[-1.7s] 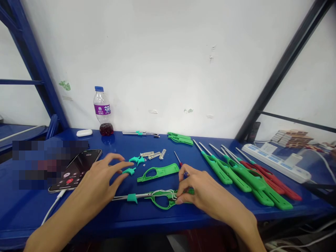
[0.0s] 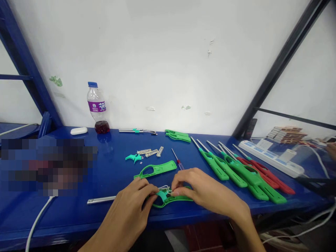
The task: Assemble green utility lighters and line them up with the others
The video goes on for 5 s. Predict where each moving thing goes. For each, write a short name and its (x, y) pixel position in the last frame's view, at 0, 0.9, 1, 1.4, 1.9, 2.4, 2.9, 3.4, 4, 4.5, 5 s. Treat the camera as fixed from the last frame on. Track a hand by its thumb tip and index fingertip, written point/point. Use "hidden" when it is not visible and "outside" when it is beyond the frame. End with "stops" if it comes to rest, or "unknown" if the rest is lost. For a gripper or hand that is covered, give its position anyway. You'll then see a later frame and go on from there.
left hand: (153, 193)/(161, 195) (149, 194)/(163, 198) (146, 193)/(164, 195) (149, 189)/(162, 193) (158, 196)/(164, 195) (158, 196)/(165, 196) (157, 198)/(163, 196) (159, 197)/(163, 193) (158, 197)/(162, 198) (158, 198)/(161, 203) (158, 197)/(163, 198)
right hand: (171, 193)/(173, 198) (172, 198)/(175, 203) (172, 199)/(175, 203) (172, 197)/(175, 202) (172, 197)/(175, 199) (171, 198)/(176, 198) (171, 199)/(176, 199) (170, 197)/(175, 200) (168, 187)/(173, 196) (166, 179)/(168, 188) (173, 198)/(176, 200)

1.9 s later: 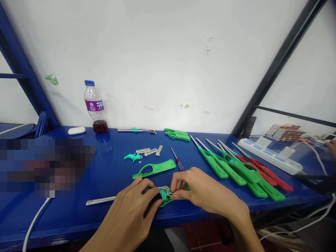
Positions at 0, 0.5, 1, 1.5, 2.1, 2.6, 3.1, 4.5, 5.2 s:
metal nozzle tube with teal collar and wires: (109, 200) (109, 200) (111, 199) (111, 200) (111, 200) (109, 205) (109, 205) (143, 192) (143, 193)
left hand: (157, 195)/(163, 195) (157, 195)/(164, 195) (156, 197)/(162, 196) (158, 196)/(162, 192) (157, 197)/(161, 197) (157, 197)/(160, 202) (157, 197)/(162, 197) (137, 193)/(144, 197) (134, 190)/(141, 202)
right hand: (171, 196)/(174, 198) (170, 197)/(175, 198) (170, 198)/(175, 199) (170, 196)/(174, 199) (167, 187)/(172, 195) (165, 178)/(167, 187) (173, 197)/(175, 199) (174, 194)/(171, 199) (173, 194)/(171, 199)

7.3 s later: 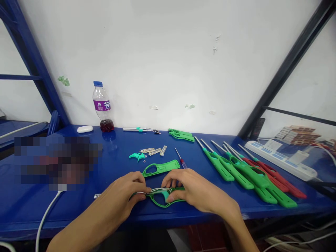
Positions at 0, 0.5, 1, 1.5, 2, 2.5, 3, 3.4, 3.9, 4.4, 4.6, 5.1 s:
metal nozzle tube with teal collar and wires: (142, 193) (142, 193) (141, 192) (141, 193) (140, 193) (107, 196) (107, 196) (107, 196) (107, 196) (107, 197) (105, 190) (123, 193)
teal plastic trigger: (165, 195) (165, 194) (165, 194) (165, 195) (165, 195) (165, 194) (165, 194) (166, 196) (166, 196) (166, 197) (160, 192) (159, 193)
left hand: (142, 193)/(150, 197) (142, 193)/(153, 196) (142, 193)/(151, 195) (142, 191)/(150, 197) (144, 189)/(151, 199) (153, 189)/(151, 197) (148, 189)/(154, 196) (148, 189)/(155, 196) (148, 191)/(156, 196) (152, 191)/(158, 194) (147, 186)/(152, 190) (133, 170)/(139, 167)
right hand: (166, 202)/(163, 190) (166, 201)/(164, 191) (165, 202)/(164, 192) (165, 201)/(165, 193) (165, 201)/(166, 194) (165, 203)/(165, 192) (165, 201)/(168, 194) (169, 189)/(170, 196) (170, 191)/(171, 196) (168, 185)/(172, 191) (179, 167)/(178, 171) (168, 145)/(167, 141)

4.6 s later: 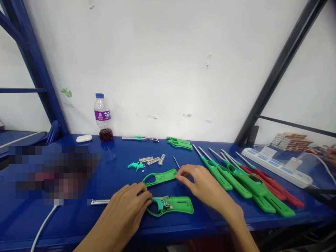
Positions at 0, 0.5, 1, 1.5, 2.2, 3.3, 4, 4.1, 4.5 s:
green lighter casing half: (172, 205) (164, 210) (164, 210) (164, 210) (164, 210) (164, 210) (164, 210) (164, 210) (170, 206)
metal nozzle tube with teal collar and wires: (104, 202) (123, 205) (123, 205) (123, 205) (123, 205) (123, 205) (123, 205) (123, 205) (96, 203)
small clear fuel tank: (162, 160) (162, 160) (162, 158) (185, 175) (163, 186) (150, 193) (149, 200) (150, 195) (172, 180)
tiny white ring: (143, 171) (143, 171) (143, 171) (143, 175) (143, 186) (142, 192) (143, 201) (145, 194) hidden
left hand: (146, 197)/(151, 202) (132, 180)/(138, 177) (128, 173)/(134, 174) (141, 167)/(143, 172) (146, 183)/(143, 187) (141, 186)/(142, 182) (144, 192)/(138, 208) (144, 187)/(141, 194) (142, 193)/(150, 195)
right hand: (178, 176)/(177, 181) (167, 154)/(166, 149) (160, 159)/(162, 157) (178, 175)/(181, 175) (153, 191)/(156, 187) (146, 195)/(145, 193) (148, 196)/(144, 202) (151, 191)/(147, 197) (165, 192)/(169, 190)

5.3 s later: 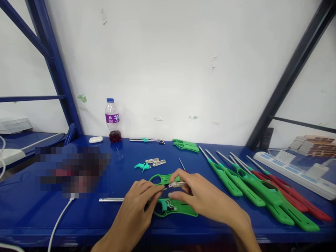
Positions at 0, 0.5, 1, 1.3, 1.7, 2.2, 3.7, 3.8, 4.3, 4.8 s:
small clear fuel tank: (177, 184) (175, 188) (175, 188) (174, 191) (175, 190) (175, 190) (175, 192) (175, 192) (175, 193) (180, 193)
left hand: (159, 190)/(168, 187) (161, 192)/(168, 189) (160, 192)/(169, 190) (161, 194)/(170, 192) (161, 193)/(170, 190) (161, 194)/(170, 190) (160, 192)/(166, 196) (160, 192)/(165, 196) (160, 194)/(167, 196) (161, 206)/(168, 196)
right hand: (169, 192)/(171, 188) (171, 190)/(174, 196) (169, 189)/(172, 196) (167, 194)/(172, 199) (168, 193)/(173, 198) (169, 192)/(173, 199) (168, 197)/(173, 199) (168, 198)/(174, 200) (166, 198)/(174, 201) (173, 198)/(175, 198)

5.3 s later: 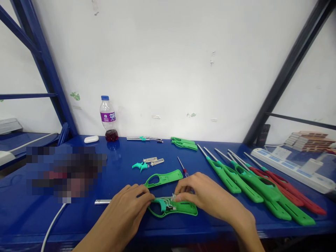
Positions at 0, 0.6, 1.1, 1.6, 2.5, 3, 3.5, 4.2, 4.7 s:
metal nozzle tube with teal collar and wires: (106, 202) (108, 200) (116, 202) (122, 201) (121, 201) (122, 202) (122, 202) (125, 199) (124, 200)
small clear fuel tank: (177, 197) (178, 199) (179, 199) (179, 194) (179, 199) (181, 193) (178, 195) (178, 204) (183, 199)
left hand: (145, 195)/(155, 202) (146, 196)/(156, 202) (158, 208)/(168, 198) (160, 209)/(171, 205) (161, 208)/(171, 203) (161, 208)/(172, 202) (162, 207)/(171, 202) (163, 208)/(174, 203) (162, 209)/(177, 200)
right hand: (173, 197)/(176, 203) (174, 198)/(174, 205) (179, 203)/(176, 204) (177, 193)/(174, 199) (180, 201)/(177, 203) (181, 196)/(178, 196) (180, 193)/(176, 198) (182, 197)/(180, 212) (182, 201)/(177, 204)

